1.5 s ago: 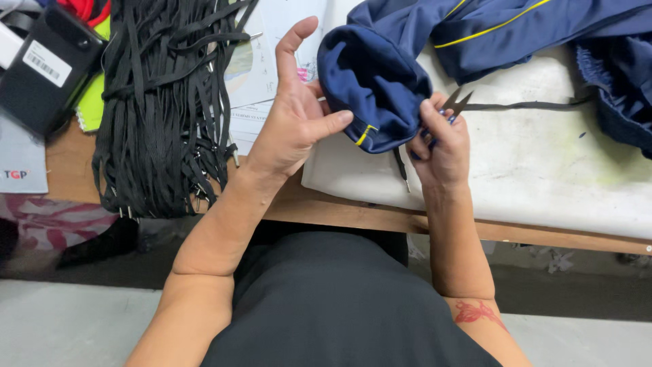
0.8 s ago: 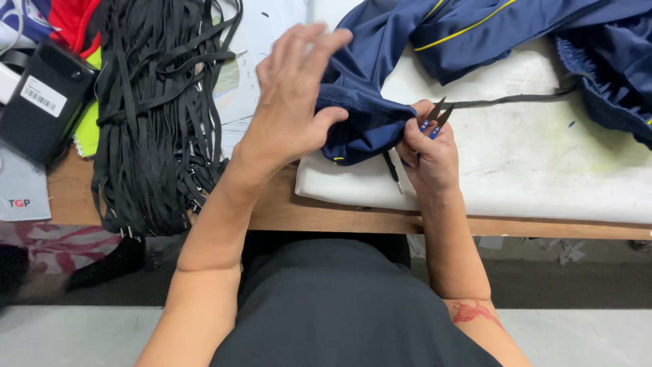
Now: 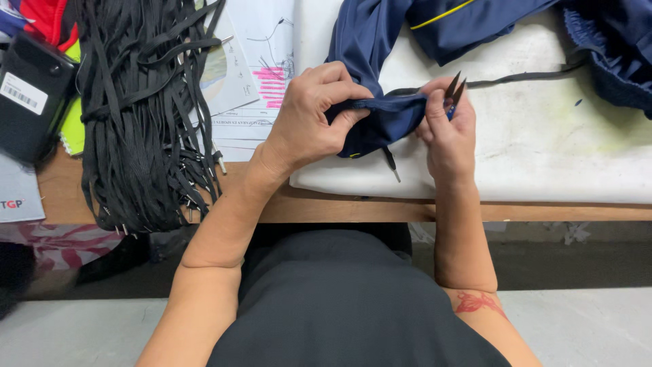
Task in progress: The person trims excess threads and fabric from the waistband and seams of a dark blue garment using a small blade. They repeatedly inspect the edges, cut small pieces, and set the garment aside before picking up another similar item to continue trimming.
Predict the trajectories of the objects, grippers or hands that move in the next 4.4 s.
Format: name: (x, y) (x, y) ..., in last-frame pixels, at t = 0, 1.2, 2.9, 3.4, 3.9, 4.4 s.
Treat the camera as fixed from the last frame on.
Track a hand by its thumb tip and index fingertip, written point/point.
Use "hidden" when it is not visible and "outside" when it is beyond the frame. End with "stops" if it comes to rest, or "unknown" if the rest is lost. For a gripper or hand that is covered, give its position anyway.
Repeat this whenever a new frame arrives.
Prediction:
navy track pants with yellow piping: (418, 41) (412, 45) outside outside outside outside
blue-handled thread snips: (452, 98) (407, 121) outside (640, 117) (623, 63) (623, 50)
left hand: (365, 113)/(367, 99) (372, 116)/(369, 104) outside unknown
right hand: (435, 93)/(429, 96) (396, 105)/(399, 112) outside (608, 92)/(594, 76) (602, 47)/(576, 50) (590, 36)/(572, 37)

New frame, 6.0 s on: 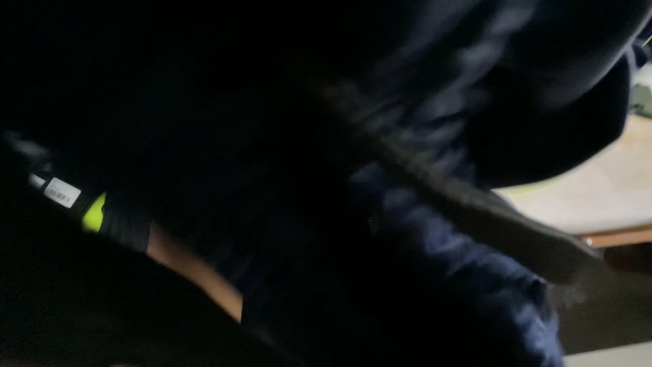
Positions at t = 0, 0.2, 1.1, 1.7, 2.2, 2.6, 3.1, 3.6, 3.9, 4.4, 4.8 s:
navy track pants with yellow piping: hidden (365, 137) (326, 155) (332, 152) (334, 157) (335, 159) (327, 160) (336, 145) (355, 148) (310, 130) (326, 150)
blue-handled thread snips: hidden hidden (439, 117) (367, 299) (422, 103) (456, 123) (459, 127) (431, 119) (417, 118) (407, 174) (460, 141)
right hand: (414, 119)/(400, 108) (446, 114)/(431, 111) (412, 115)/(422, 97) (386, 265)/(341, 248) (406, 116)/(401, 118) (448, 132)/(438, 128) (451, 136)/(443, 131) (434, 126)/(419, 130) (416, 140)/(398, 127) (386, 171)/(403, 150) (449, 148)/(444, 152)

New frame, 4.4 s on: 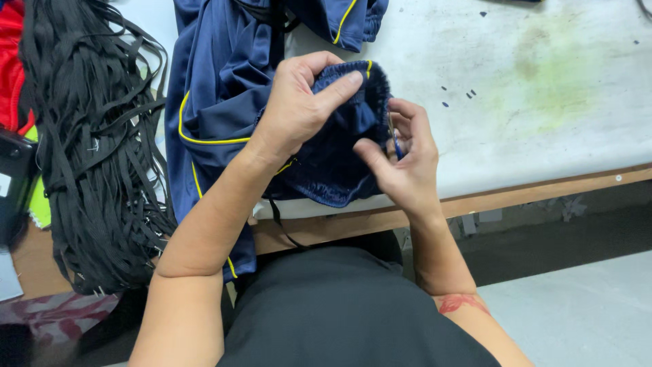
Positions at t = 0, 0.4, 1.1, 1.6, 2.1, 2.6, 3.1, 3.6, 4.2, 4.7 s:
navy track pants with yellow piping: (270, 92) (295, 116) (324, 113) (273, 109) (271, 122) (281, 131) (297, 103) (301, 108) (275, 109) (280, 106)
blue-handled thread snips: (395, 143) (466, 91) (512, 87) (375, 31) (472, 105) (456, 118) (402, 131) (529, 109) (470, 132) hidden
left hand: (355, 77)/(353, 83) (305, 90)/(302, 97) (285, 113)/(264, 97) (331, 76)/(334, 80) (253, 150)/(226, 125) (267, 164)/(269, 120) (313, 128)/(291, 45) (334, 137)/(314, 53) (369, 125)/(321, 56) (359, 126)/(333, 81)
right hand: (368, 141)/(390, 110) (450, 102)/(445, 107) (488, 88)/(480, 93) (359, 50)/(363, 42) (444, 101)/(437, 92) (438, 98)/(435, 81) (358, 125)/(375, 108) (475, 99)/(470, 106) (427, 91)/(431, 96) (591, 191)/(587, 179)

